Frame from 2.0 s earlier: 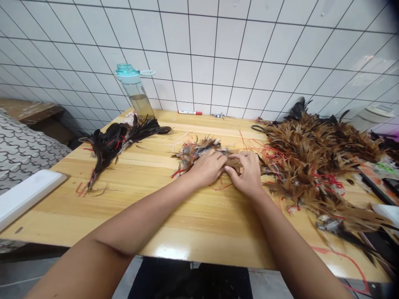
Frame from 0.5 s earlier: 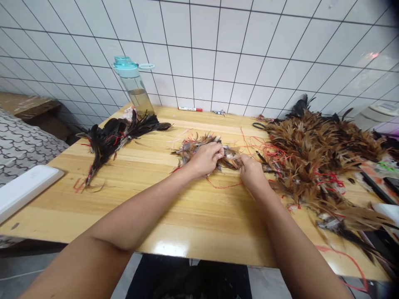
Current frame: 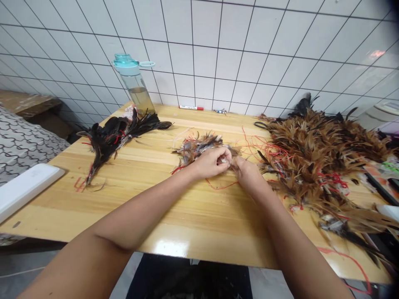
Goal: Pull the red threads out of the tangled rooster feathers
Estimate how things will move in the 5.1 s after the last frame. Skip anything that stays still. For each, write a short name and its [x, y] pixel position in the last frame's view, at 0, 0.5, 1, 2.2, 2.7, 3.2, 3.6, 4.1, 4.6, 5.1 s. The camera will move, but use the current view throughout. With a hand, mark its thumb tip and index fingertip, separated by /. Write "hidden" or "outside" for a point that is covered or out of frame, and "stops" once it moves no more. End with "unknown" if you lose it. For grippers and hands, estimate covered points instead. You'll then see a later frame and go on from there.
small bunch of brown rooster feathers: [235, 164] [237, 164] [240, 157] [235, 162] [234, 167] [236, 167] [236, 166] [233, 166] stops
left hand: [226, 165]/[229, 162] [228, 168]/[229, 165] [227, 161]/[227, 154] [226, 162]/[227, 159] [226, 167]/[228, 163] [233, 166]/[228, 159] [234, 162]/[229, 161] [229, 162]/[224, 162] [229, 163]/[231, 157] [227, 162]/[230, 163]
right hand: [236, 168]/[231, 169] [237, 166]/[232, 168] [249, 162]/[244, 161] [230, 166]/[232, 161] [234, 169]/[231, 172] [233, 164]/[229, 168] [232, 160]/[226, 161] [229, 163]/[226, 161] [232, 163]/[230, 170] [232, 163]/[227, 166]

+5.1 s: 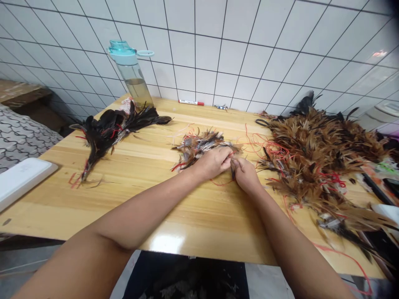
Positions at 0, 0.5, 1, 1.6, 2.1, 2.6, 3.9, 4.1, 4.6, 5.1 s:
small bunch of brown rooster feathers: [234, 164] [235, 162] [231, 163] [232, 163] [231, 165] [233, 165] [257, 154] [253, 155] [239, 157] [222, 155]
short piece of red thread: hidden [228, 153] [223, 151] [220, 144] [216, 159] [225, 159] [224, 149] [226, 152] [221, 146] [204, 132]
left hand: [228, 160]/[232, 160] [228, 158]/[229, 153] [225, 149]/[222, 153] [222, 146]/[219, 149] [225, 166]/[225, 162] [229, 165]/[227, 162] [227, 154]/[220, 153] [230, 155]/[223, 153] [221, 147]/[223, 146] [205, 134]/[205, 133]
right hand: [233, 160]/[227, 163] [236, 159]/[228, 159] [231, 161]/[225, 161] [232, 161]/[227, 164] [232, 165]/[230, 168] [234, 164]/[232, 168] [253, 154]/[249, 153] [248, 155]/[244, 159] [239, 158]/[236, 164] [230, 156]/[227, 152]

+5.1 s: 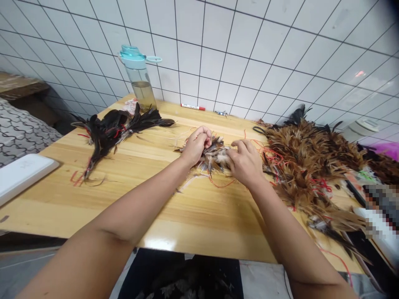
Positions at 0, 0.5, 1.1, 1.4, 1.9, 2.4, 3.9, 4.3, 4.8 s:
short piece of red thread: [208, 137] [216, 139] stops
left hand: [208, 139]/[209, 137] [220, 137]/[215, 135] [219, 138]/[215, 138] [217, 138]/[215, 137] [217, 143]/[218, 138] [218, 140]/[215, 141] [219, 139]/[215, 141] [222, 139]/[217, 141] [217, 138]/[214, 142]
right hand: [230, 160]/[227, 156] [237, 134]/[237, 133] [218, 145]/[216, 143] [221, 143]/[219, 145] [222, 142]/[221, 143] [220, 142]/[219, 143] [222, 139]/[223, 139] [221, 139]/[221, 138] [223, 143]/[221, 145]

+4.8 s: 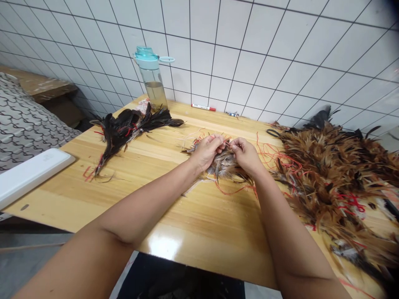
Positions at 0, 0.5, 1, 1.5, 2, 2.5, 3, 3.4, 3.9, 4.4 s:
small bunch of brown rooster feathers: [228, 168] [228, 168] [228, 168] [228, 168] [228, 168] [228, 168] [228, 168] [228, 168] [228, 168] [234, 158]
short piece of red thread: [227, 142] [226, 144] [232, 144] [227, 140] [218, 131] [173, 135] hidden hidden hidden hidden
left hand: [226, 141]/[223, 144] [226, 143]/[224, 143] [235, 147]/[230, 149] [229, 139]/[225, 142] [218, 129]/[216, 133] [171, 134]/[173, 133] [191, 154]/[195, 156] [216, 168]/[216, 169] [219, 157]/[220, 158] [220, 163]/[217, 163]
right hand: [232, 147]/[231, 149] [232, 150]/[228, 151] [236, 144]/[236, 145] [236, 144]/[238, 145] [233, 146]/[234, 148] [227, 151]/[228, 153] [241, 157]/[244, 160] [260, 159]/[259, 161] [250, 158]/[246, 161] [219, 168]/[215, 170]

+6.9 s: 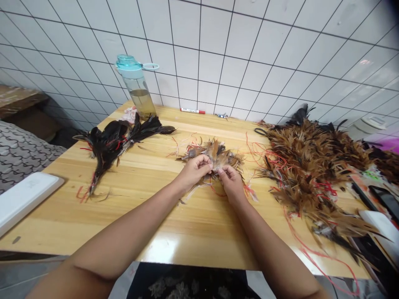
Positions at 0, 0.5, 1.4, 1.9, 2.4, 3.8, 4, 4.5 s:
left hand: [216, 165]/[210, 167] [217, 169]/[212, 169] [216, 171]/[212, 174] [217, 174]/[212, 173] [218, 169]/[214, 167] [220, 174]/[216, 171] [218, 169]/[212, 169] [216, 167]/[212, 168]
right hand: [218, 168]/[219, 174] [214, 173]/[214, 177] [214, 175]/[212, 179] [215, 175]/[211, 177] [211, 175]/[209, 179] [215, 172]/[218, 179] [214, 172]/[215, 176] [213, 172]/[213, 175]

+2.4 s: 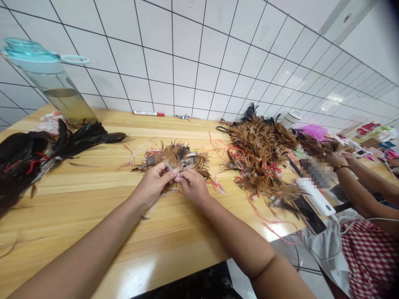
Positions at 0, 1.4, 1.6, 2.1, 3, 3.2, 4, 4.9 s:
small bunch of brown rooster feathers: [173, 162] [175, 163] [173, 162] [170, 161] [174, 161] [175, 162] [191, 157] [182, 159]
left hand: [180, 170]/[178, 169] [182, 174]/[180, 172] [179, 170]/[175, 171] [176, 168]/[174, 170] [181, 174]/[180, 172] [180, 175]/[182, 172] [171, 180]/[169, 182] [176, 167]/[171, 167]
right hand: [176, 178]/[175, 183] [178, 174]/[183, 180] [176, 174]/[179, 178] [175, 174]/[177, 178] [178, 174]/[178, 174] [178, 176]/[177, 178] [189, 165]/[191, 169] [183, 168]/[184, 172]

